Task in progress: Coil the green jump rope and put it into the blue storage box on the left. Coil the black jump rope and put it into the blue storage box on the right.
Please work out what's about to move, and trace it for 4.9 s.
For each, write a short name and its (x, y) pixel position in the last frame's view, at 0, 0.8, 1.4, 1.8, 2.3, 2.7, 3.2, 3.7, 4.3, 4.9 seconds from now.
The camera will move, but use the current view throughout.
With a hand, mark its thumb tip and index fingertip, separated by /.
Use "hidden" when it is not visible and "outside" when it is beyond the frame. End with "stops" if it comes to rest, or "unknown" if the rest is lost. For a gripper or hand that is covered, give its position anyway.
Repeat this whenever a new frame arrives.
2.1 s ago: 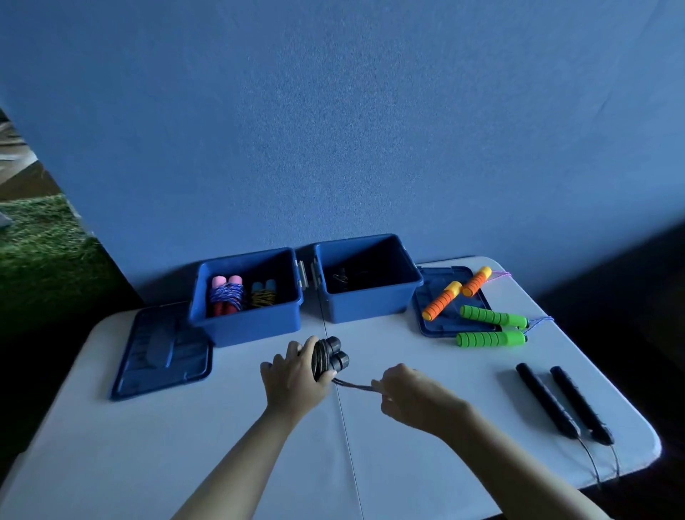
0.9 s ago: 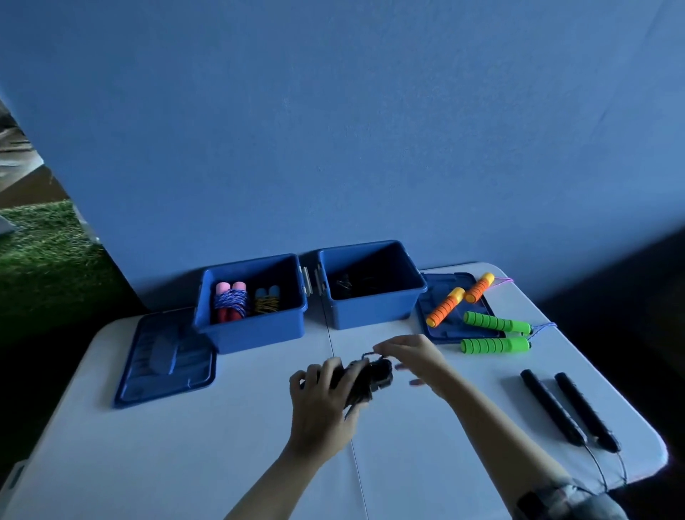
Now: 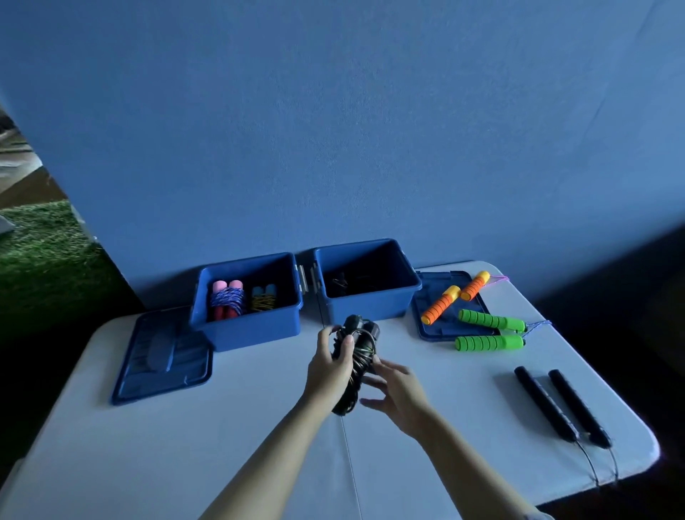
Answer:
black jump rope: (354, 362) (399, 357) (400, 269) (388, 258) (381, 271) (384, 273) (387, 276) (394, 271) hidden hidden
black jump rope: (564, 406) (564, 406) (564, 406) hidden hidden hidden hidden hidden (537, 423) (507, 429)
left hand: (349, 336)/(345, 331) (385, 326)/(386, 329) (357, 288)/(339, 272) (356, 290)/(323, 273) (360, 289)/(327, 276) unknown
right hand: (370, 360)/(356, 363) (397, 362)/(396, 347) (402, 274)/(408, 274) (388, 253)/(397, 258) (377, 279)/(389, 273) unknown

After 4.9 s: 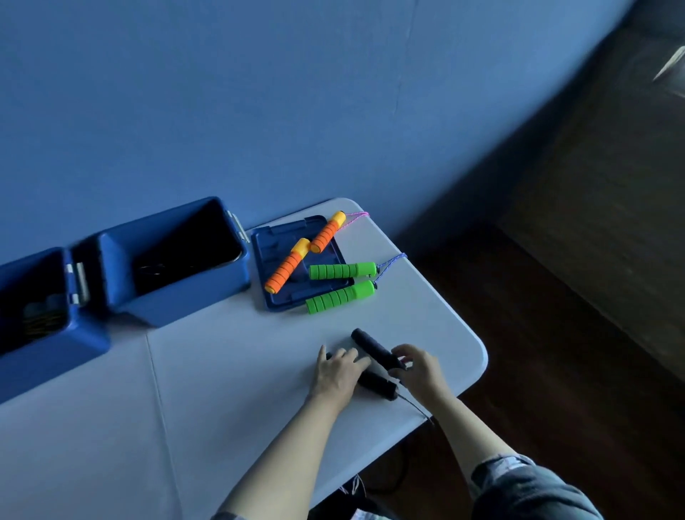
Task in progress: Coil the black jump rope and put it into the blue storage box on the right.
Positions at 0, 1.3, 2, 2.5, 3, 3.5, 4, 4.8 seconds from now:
black jump rope: (377, 367) (162, 448) (9, 345) outside outside hidden outside outside
left hand: (347, 368)/(364, 354) (197, 452)/(194, 413) (133, 334)/(138, 303) outside outside outside (49, 426)/(36, 336) outside
right hand: (392, 377)/(392, 358) (247, 419)/(246, 413) (186, 260)/(169, 246) (71, 281)/(57, 305) (75, 346)/(95, 369) (67, 333)/(99, 340) (113, 228)/(113, 248) (26, 430)/(33, 446)

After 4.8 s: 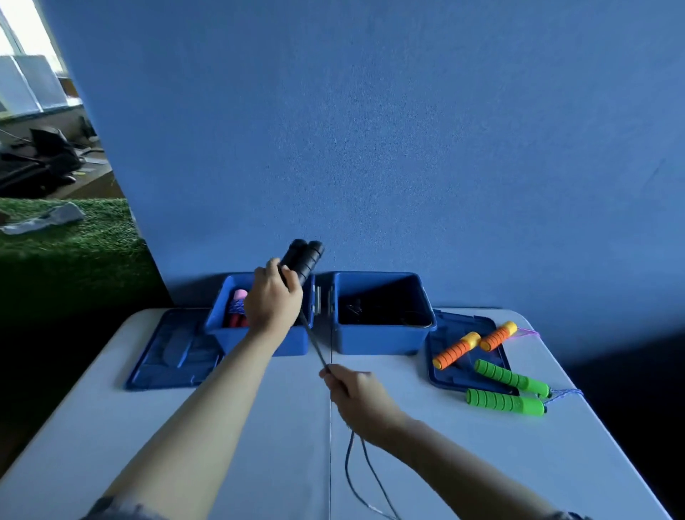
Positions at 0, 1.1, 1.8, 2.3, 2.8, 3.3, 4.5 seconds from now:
black jump rope: (296, 270) (365, 313) (298, 270) (333, 348) (356, 352) (298, 278) (374, 357)
left hand: (282, 267)/(278, 265) (344, 313)/(346, 288) (291, 275)/(280, 267) (321, 344)/(322, 327) (349, 363)/(349, 318) (303, 281)/(283, 270) (365, 366)/(382, 329)
right hand: (328, 376)/(325, 389) (373, 325)/(378, 334) (336, 343)/(325, 364) (367, 324)/(368, 337) (369, 326)/(368, 329) (329, 358)/(315, 376) (405, 331)/(395, 345)

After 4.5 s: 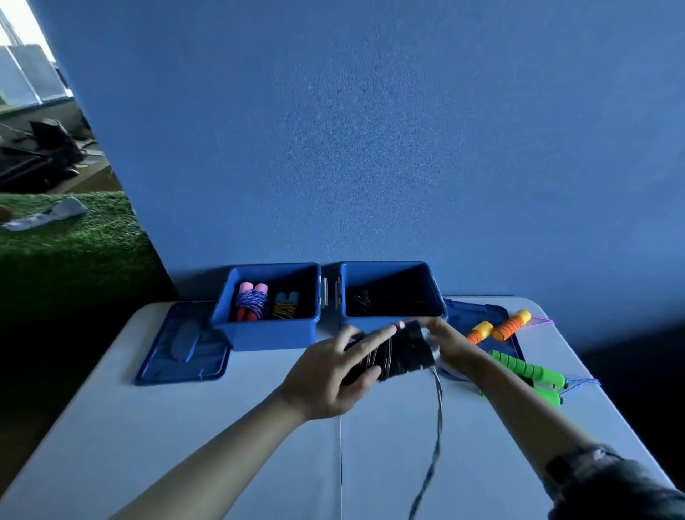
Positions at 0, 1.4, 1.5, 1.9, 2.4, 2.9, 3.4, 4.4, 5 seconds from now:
black jump rope: (385, 355) (384, 390) (390, 386) (348, 310) (324, 343) (344, 370) (380, 398) (374, 369) (377, 387)
left hand: (375, 365)/(393, 326) (379, 409)/(384, 383) (387, 409)/(386, 376) (351, 327)/(340, 311) (328, 358)/(309, 326) (342, 388)/(336, 349) (391, 425)/(377, 375) (375, 367)/(364, 352) (383, 382)/(372, 363)
right hand: (417, 326)/(407, 341) (389, 358)/(387, 357) (394, 356)/(392, 359) (384, 363)/(383, 383) (373, 394)/(385, 408) (386, 372)/(388, 375) (390, 349)/(399, 344) (390, 359)/(385, 352) (397, 378)/(387, 369)

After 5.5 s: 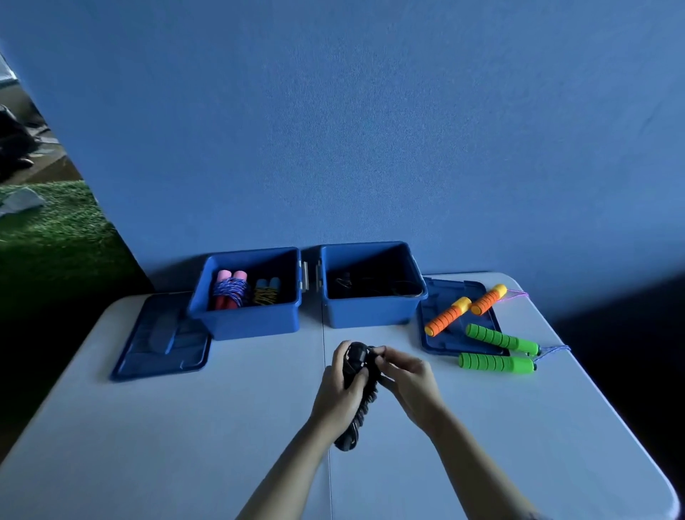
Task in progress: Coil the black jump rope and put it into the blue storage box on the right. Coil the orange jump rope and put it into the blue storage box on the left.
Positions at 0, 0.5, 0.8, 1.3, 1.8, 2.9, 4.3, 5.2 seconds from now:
black jump rope: (359, 391) (363, 387) (359, 383) (351, 350) (374, 285) (388, 270) (381, 277) (381, 277)
left hand: (364, 368)/(367, 347) (366, 350)/(358, 344) (362, 344)/(355, 349) (345, 318)/(339, 315) (368, 259)/(359, 263) (390, 260)/(377, 269) (392, 303)/(373, 297) (485, 368)/(474, 346)
right hand: (378, 361)/(370, 357) (377, 360)/(370, 358) (368, 362)/(383, 379) (363, 352)/(359, 328) (413, 304)/(412, 292) (392, 287)/(393, 272) (428, 326)/(426, 302) (515, 352)/(508, 330)

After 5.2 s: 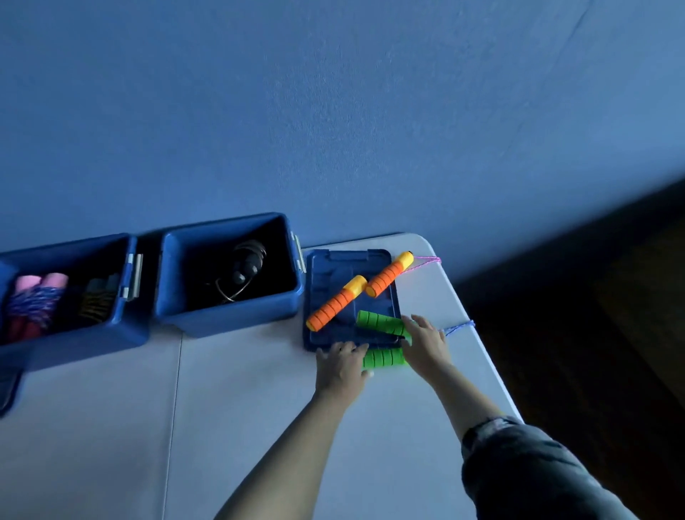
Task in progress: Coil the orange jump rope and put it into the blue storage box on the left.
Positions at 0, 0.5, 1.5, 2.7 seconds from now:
green-handled jump rope: (383, 340) (390, 373) (291, 430) (300, 362)
left hand: (370, 368)/(363, 339) (347, 395)/(358, 372) (266, 454)/(271, 401) (288, 407)/(306, 376)
right hand: (407, 342)/(403, 315) (421, 378)/(410, 349) (324, 464)/(308, 400) (340, 326)/(337, 337)

